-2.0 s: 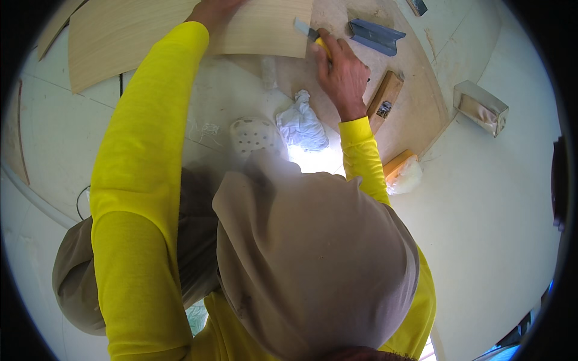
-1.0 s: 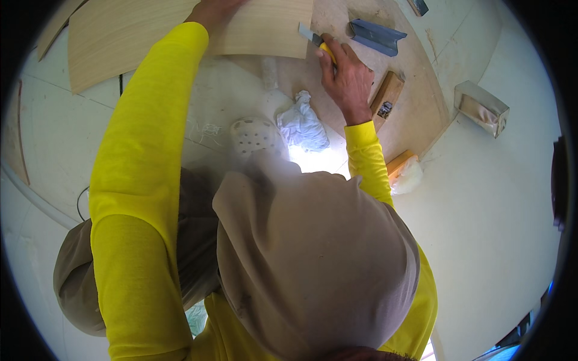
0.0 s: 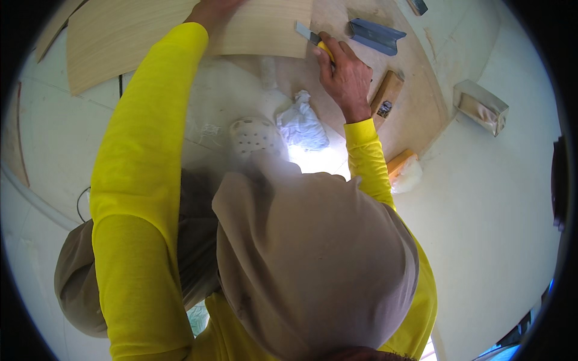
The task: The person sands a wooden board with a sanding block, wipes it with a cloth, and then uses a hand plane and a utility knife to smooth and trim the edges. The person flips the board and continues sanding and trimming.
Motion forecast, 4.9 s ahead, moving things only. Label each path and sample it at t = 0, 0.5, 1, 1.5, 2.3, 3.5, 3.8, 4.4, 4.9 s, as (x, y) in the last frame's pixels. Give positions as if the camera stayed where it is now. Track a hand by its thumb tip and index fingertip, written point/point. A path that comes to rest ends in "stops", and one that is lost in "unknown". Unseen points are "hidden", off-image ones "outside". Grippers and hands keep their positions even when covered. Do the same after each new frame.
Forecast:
light wooden board: (179, 23) (178, 22) (178, 23) (179, 24) (179, 9) (181, 5) stops
yellow and black utility knife: (325, 50) (323, 45) (350, 27) (323, 47) (369, 30) outside outside (338, 79) outside
left hand: outside outside outside outside outside (247, 71)/(261, 16) (240, 68)/(254, 13) unknown
right hand: (312, 49)/(319, 36) (309, 46)/(318, 34) (336, 29)/(345, 16) (313, 49)/(319, 35) (359, 22)/(368, 18) outside outside (316, 86)/(285, 72) outside

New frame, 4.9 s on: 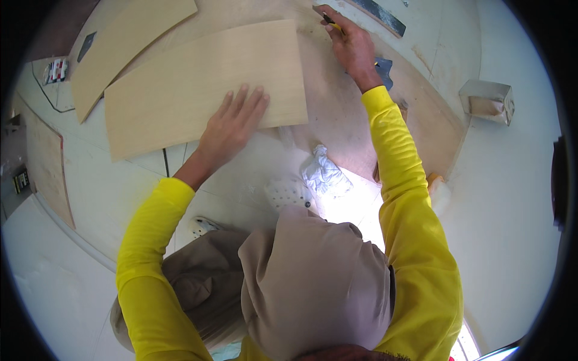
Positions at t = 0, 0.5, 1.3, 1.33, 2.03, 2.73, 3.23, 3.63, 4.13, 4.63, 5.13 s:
yellow and black utility knife: (336, 26) (322, 41) (309, 65) (308, 65) (331, 73) (312, 73) (330, 75) (313, 67) (341, 79) (323, 70) (328, 63)
left hand: (248, 125)/(265, 95) (209, 105)/(244, 74) (206, 110)/(232, 82) (206, 110)/(232, 81) (207, 105)/(233, 77) stops
right hand: (330, 27)/(323, 8) (312, 39)/(314, 19) (301, 63)/(299, 44) (300, 63)/(299, 44) (315, 71)/(317, 49) (303, 73)/(301, 50) (320, 75)/(320, 50) (304, 67)/(303, 45) (328, 82)/(324, 53) (313, 73)/(299, 52) (317, 63)/(318, 41)

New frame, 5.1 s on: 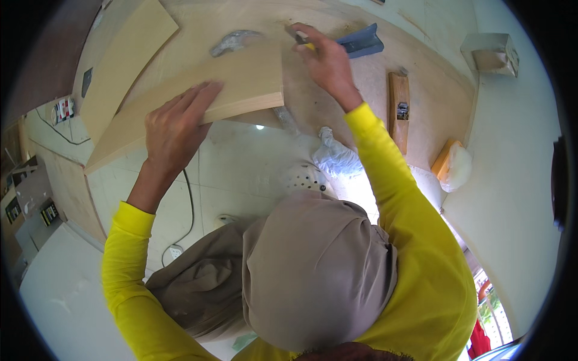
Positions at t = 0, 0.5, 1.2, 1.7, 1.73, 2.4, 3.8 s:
light wooden board: (193, 92) (188, 93) (180, 95) (178, 89) (178, 90) (179, 89) (190, 98)
yellow and black utility knife: (310, 46) (307, 88) (338, 78) (338, 65) (338, 64) (323, 65) (367, 94)
left hand: (202, 112)/(217, 84) (196, 112)/(213, 85) (203, 98)/(207, 72) (205, 86)/(204, 64) (206, 84)/(203, 63) (203, 88)/(204, 66) (199, 109)/(214, 80)
right hand: (298, 49)/(292, 28) (287, 90)/(275, 60) (270, 74)/(262, 70) (266, 62)/(250, 52) (265, 61)/(249, 51) (274, 57)/(266, 47) (292, 61)/(276, 49)

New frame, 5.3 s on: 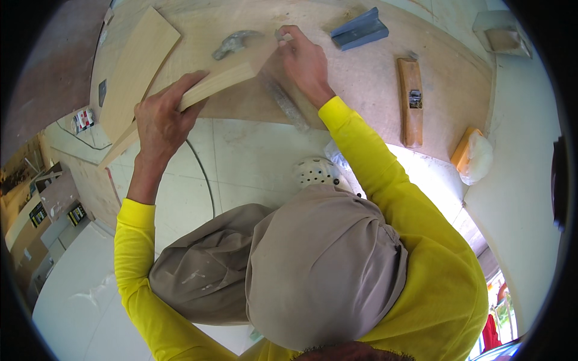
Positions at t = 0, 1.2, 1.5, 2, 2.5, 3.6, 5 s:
light wooden board: (195, 92) (226, 79) (232, 76) (237, 79) (239, 81) (239, 78) (227, 93)
small pale piece of sandpaper: (284, 37) (313, 36) (307, 44) (308, 49) (308, 44) (310, 46) hidden
left hand: (205, 97)/(205, 73) (234, 90)/(207, 66) (237, 94)/(206, 69) (241, 95)/(218, 78) (243, 97)/(221, 82) (243, 93)/(216, 72) (240, 18)/(226, 32)
right hand: (282, 44)/(281, 34) (311, 46)/(314, 35) (303, 53)/(306, 42) (297, 59)/(300, 42) (307, 54)/(308, 45) (303, 53)/(309, 45) (316, 91)/(313, 68)

